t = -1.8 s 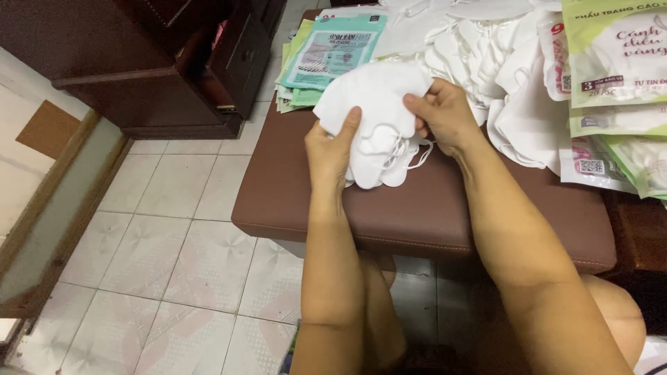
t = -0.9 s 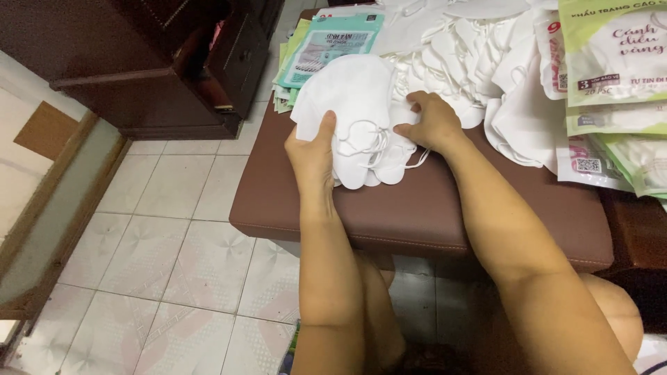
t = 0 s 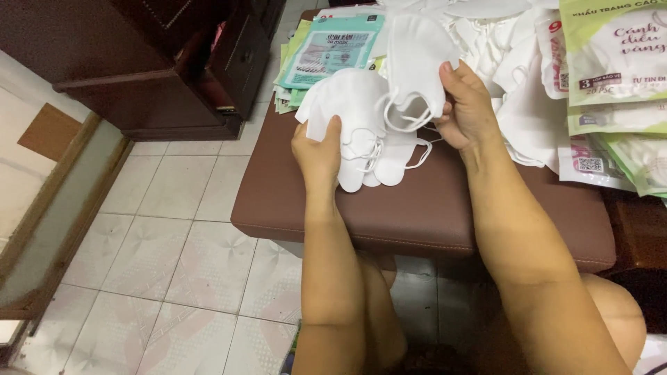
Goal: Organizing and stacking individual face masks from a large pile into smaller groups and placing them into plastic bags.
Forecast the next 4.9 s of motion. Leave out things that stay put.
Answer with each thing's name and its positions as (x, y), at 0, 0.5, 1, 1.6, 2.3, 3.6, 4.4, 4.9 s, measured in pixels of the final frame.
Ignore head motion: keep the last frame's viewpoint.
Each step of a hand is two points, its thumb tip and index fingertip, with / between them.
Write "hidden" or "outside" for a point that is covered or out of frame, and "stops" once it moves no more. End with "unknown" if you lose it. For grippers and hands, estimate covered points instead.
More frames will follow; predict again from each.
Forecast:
stack of white face masks: (346, 112) (359, 131) (360, 130) (366, 116) (357, 118) (367, 110) (339, 111) (349, 115)
white face mask: (419, 63) (375, 99) (402, 89) (431, 73) hidden hidden hidden hidden
white face mask: hidden hidden hidden hidden hidden hidden (405, 120) (393, 88)
left hand: (336, 122)/(326, 119) (344, 112)/(338, 112) (343, 115)/(347, 114) (346, 115)/(347, 114) (344, 109)/(336, 115) (367, 102)/(359, 111) (334, 106)/(326, 113) (346, 114)/(342, 115)
right hand: (445, 68)/(437, 64) (414, 81)/(408, 80) (447, 70)/(432, 70) (472, 61)/(443, 54) (417, 74)/(406, 74) (413, 86)/(414, 88) (422, 106)/(417, 106) (423, 85)/(427, 80)

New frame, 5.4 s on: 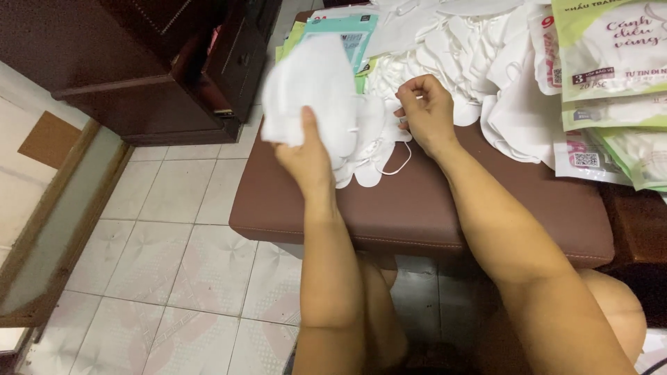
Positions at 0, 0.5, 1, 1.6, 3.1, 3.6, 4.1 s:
stack of white face masks: (311, 99) (286, 105) (292, 110) (338, 123) (270, 118) (287, 109) (280, 109)
white face mask: (375, 125) (368, 125) (399, 51) (400, 106) hidden hidden hidden
left hand: (314, 102)/(290, 113) (270, 118)/(276, 115) (283, 125)/(280, 121) (335, 119)/(325, 121) (258, 133)/(267, 125) (266, 113)/(272, 124) (257, 117)/(262, 127)
right hand: (401, 88)/(403, 91) (377, 118)/(393, 95) (438, 66)/(437, 59) (425, 86)/(425, 86) (390, 103)/(393, 96) (378, 130)/(376, 125) (366, 128)/(378, 111)

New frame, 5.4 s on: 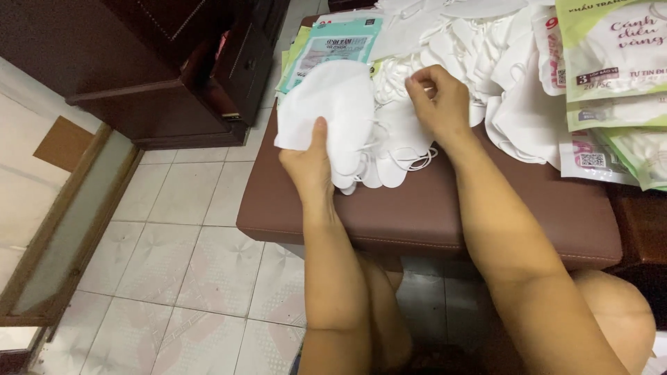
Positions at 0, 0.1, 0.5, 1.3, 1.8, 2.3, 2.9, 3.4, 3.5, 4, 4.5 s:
stack of white face masks: (331, 112) (330, 113) (333, 116) (355, 127) (314, 110) (328, 115) (344, 127) (338, 137) (338, 135) (357, 138) (307, 120)
white face mask: (404, 130) (403, 131) (408, 128) (379, 111) hidden hidden hidden hidden hidden hidden hidden
white face mask: hidden hidden hidden hidden (394, 143) (394, 141) (399, 147) (411, 102) (424, 71) (367, 119) hidden
left hand: (321, 118)/(306, 122) (320, 116)/(306, 119) (323, 117)/(307, 121) (351, 121)/(342, 119) (296, 118)/(289, 115) (319, 118)/(279, 110) (331, 144)/(345, 142) (323, 144)/(329, 135) (322, 142)/(328, 133) (349, 126)/(341, 129) (288, 124)/(285, 125)
right hand: (408, 83)/(413, 80) (412, 110)/(426, 96) (422, 126)/(434, 106) (400, 91)/(403, 85) (403, 133)/(421, 101) (408, 133)/(422, 83) (418, 126)/(441, 68) (446, 91)/(447, 69) (466, 68)/(467, 53) (403, 91)/(400, 89) (387, 139)/(402, 112)

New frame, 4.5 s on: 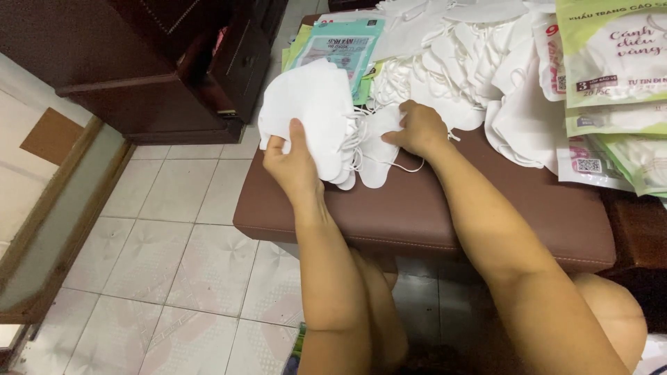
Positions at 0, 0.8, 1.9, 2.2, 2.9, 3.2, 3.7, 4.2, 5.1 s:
stack of white face masks: (311, 117) (311, 118) (335, 119) (330, 119) (370, 124) (377, 129) (379, 122) (313, 109) (330, 121)
white face mask: (381, 133) (385, 128) (345, 109) hidden hidden hidden hidden hidden hidden
white face mask: (373, 172) (373, 172) (380, 158) (407, 95) (405, 101) (402, 109) hidden hidden hidden
white face mask: hidden hidden hidden hidden hidden hidden hidden (386, 120) (417, 77)
left hand: (291, 120)/(288, 122) (295, 121)/(289, 122) (322, 120)/(310, 116) (314, 120)/(313, 123) (362, 114)/(360, 110) (376, 95)/(371, 103) (368, 113)/(356, 110) (289, 117)/(279, 116) (308, 131)/(317, 115)
right hand: (389, 138)/(404, 111) (399, 117)/(404, 111) (379, 138)/(391, 120) (432, 83)/(432, 75) (436, 88)/(437, 70) (427, 96)/(422, 82) (449, 85)/(444, 77) (402, 110)/(420, 96) (442, 72)/(450, 60)

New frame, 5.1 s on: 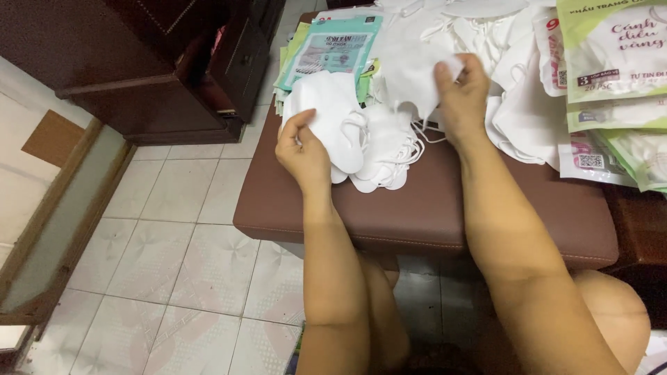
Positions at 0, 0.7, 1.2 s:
stack of white face masks: (327, 120) (333, 122) (311, 116)
white face mask: (415, 75) (335, 106) hidden
left hand: (305, 130)/(315, 114) (309, 122)/(280, 96) (289, 131)/(287, 115)
right hand: (440, 70)/(447, 57) (397, 99)/(410, 93) (399, 130)/(406, 122)

